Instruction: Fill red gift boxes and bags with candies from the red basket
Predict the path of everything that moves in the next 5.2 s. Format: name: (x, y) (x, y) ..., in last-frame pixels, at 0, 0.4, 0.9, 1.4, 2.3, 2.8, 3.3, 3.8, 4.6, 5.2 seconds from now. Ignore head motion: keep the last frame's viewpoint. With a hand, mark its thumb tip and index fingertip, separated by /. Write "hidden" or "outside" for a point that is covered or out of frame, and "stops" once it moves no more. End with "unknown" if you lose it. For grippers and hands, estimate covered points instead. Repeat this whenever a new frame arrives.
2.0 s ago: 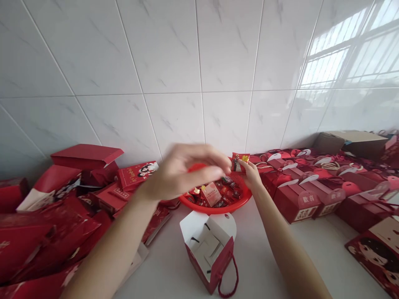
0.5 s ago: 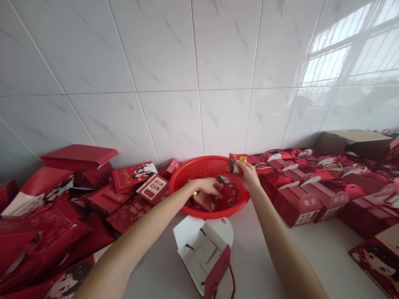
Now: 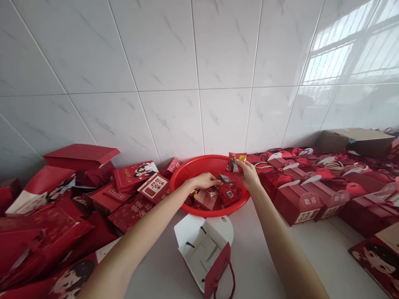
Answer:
red gift box with rope handles: (205, 255) (205, 255) (205, 255) (205, 255) (205, 255) (205, 255) (205, 255) (205, 255) (208, 263) (205, 264)
bunch of red and gold candy packets: (236, 162) (235, 162) (234, 162) (234, 163) (229, 166) (228, 168) (225, 164) (211, 208) (197, 261) (197, 261)
left hand: (227, 184)/(212, 187) (223, 175)/(214, 182) (219, 173)/(215, 177) (217, 170)/(216, 168) (220, 172)/(218, 165) (219, 172)/(217, 160) (215, 170)/(212, 158) (190, 226)/(199, 205) (174, 270)/(192, 230) (174, 275)/(191, 225)
right hand: (233, 159)/(235, 160) (233, 158)/(234, 160) (232, 159)/(233, 160) (231, 159)/(231, 161) (225, 163)/(226, 164) (225, 163)/(225, 164) (225, 159)/(223, 160) (203, 208)/(226, 207) (202, 226)/(199, 226) (202, 255)/(201, 248)

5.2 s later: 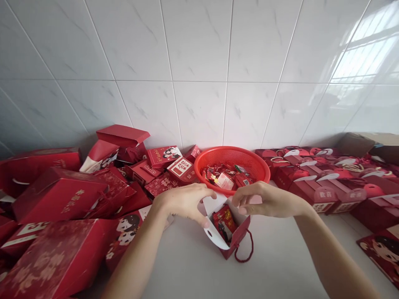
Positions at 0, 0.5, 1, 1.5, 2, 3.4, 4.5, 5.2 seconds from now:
red gift box with rope handles: (228, 228) (247, 242) (246, 242) (240, 242) (239, 243) (259, 243) (344, 224) (345, 228)
left hand: (208, 228)/(216, 198) (226, 254)/(231, 235) (241, 240)/(240, 238) (237, 238)/(240, 226) (236, 241)/(238, 224) (265, 223)/(266, 189) (260, 225)/(263, 212) (259, 230)/(264, 221)
right hand: (235, 214)/(230, 212) (242, 220)/(242, 201) (251, 215)/(248, 208) (259, 220)/(249, 219) (253, 209)/(263, 232) (266, 211)/(266, 211) (363, 194)/(364, 194) (341, 223)/(336, 210)

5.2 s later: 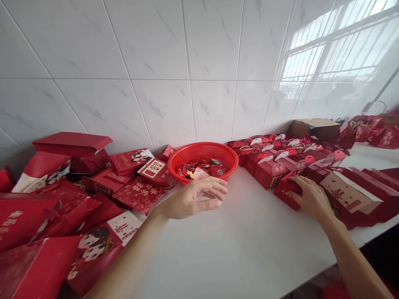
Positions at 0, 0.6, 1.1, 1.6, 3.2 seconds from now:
red gift box with white label: (155, 171) (155, 171) (155, 171) (157, 174) (209, 215)
left hand: (222, 204)/(227, 198) (208, 183)/(211, 176) (151, 162)/(148, 161) (154, 166)/(156, 170) (190, 211)/(199, 192)
right hand: (289, 189)/(286, 180) (277, 184)/(277, 175) (220, 213)/(214, 213) (221, 217)/(217, 220) (224, 219)/(220, 199)

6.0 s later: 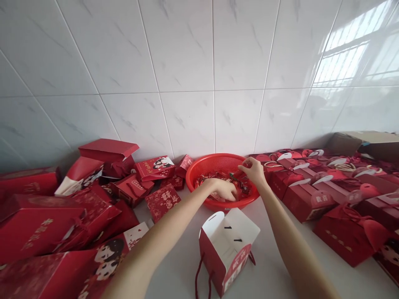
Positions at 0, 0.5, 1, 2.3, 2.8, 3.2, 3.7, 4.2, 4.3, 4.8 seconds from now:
red gift box with white label: (227, 251) (227, 251) (227, 251) (227, 251) (227, 251) (227, 251) (227, 251) (227, 255) (225, 254) (210, 257)
red snack packet with yellow lettering: hidden hidden hidden hidden (234, 170) (228, 165) (257, 190) (250, 188) (248, 193) (213, 220)
small red wrapped candies: hidden hidden hidden hidden (219, 173) (221, 185) (228, 214) (227, 250) (227, 250) hidden
left hand: (231, 205)/(233, 208) (209, 189)/(209, 183) unknown
right hand: (239, 165)/(244, 165) (239, 165)/(243, 167) (238, 166)/(241, 167) (243, 156)/(246, 168) (233, 160)/(226, 164) (226, 168)/(221, 157) (255, 184)/(245, 165) (248, 184)/(238, 167) (243, 189)/(236, 176) (214, 213)/(212, 218)

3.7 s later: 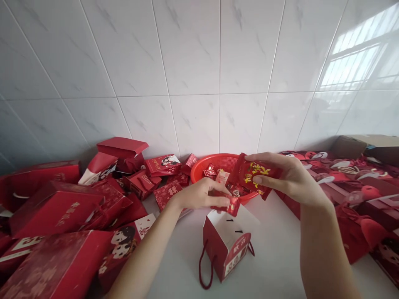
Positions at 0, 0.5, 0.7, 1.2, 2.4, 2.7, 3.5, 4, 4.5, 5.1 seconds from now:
red gift box with white label: (228, 243) (228, 245) (226, 245) (212, 247) (221, 249) (221, 249) (221, 251) (224, 251) (226, 253) (223, 250)
red snack packet with yellow lettering: (252, 177) (248, 177) (246, 181) (216, 206) (212, 242) (212, 242) hidden hidden hidden hidden
small red wrapped candies: (229, 204) (227, 236) (227, 236) hidden hidden hidden hidden hidden hidden hidden
left hand: (232, 203)/(234, 203) (235, 211)/(248, 207) (225, 218)/(228, 222) (198, 242)/(213, 219) (204, 245)/(218, 219) (214, 238)/(215, 224) (219, 233)/(212, 221) (218, 236)/(215, 220) (224, 259)/(218, 240) (214, 256)/(213, 233)
right hand: (254, 176)/(246, 161) (247, 177)/(240, 163) (243, 182)/(237, 170) (217, 204)/(215, 207) (231, 225)/(230, 221) (228, 241)/(229, 232) (235, 261)/(236, 270) (227, 248)/(237, 237) (235, 245)/(227, 221) (235, 229)/(217, 219)

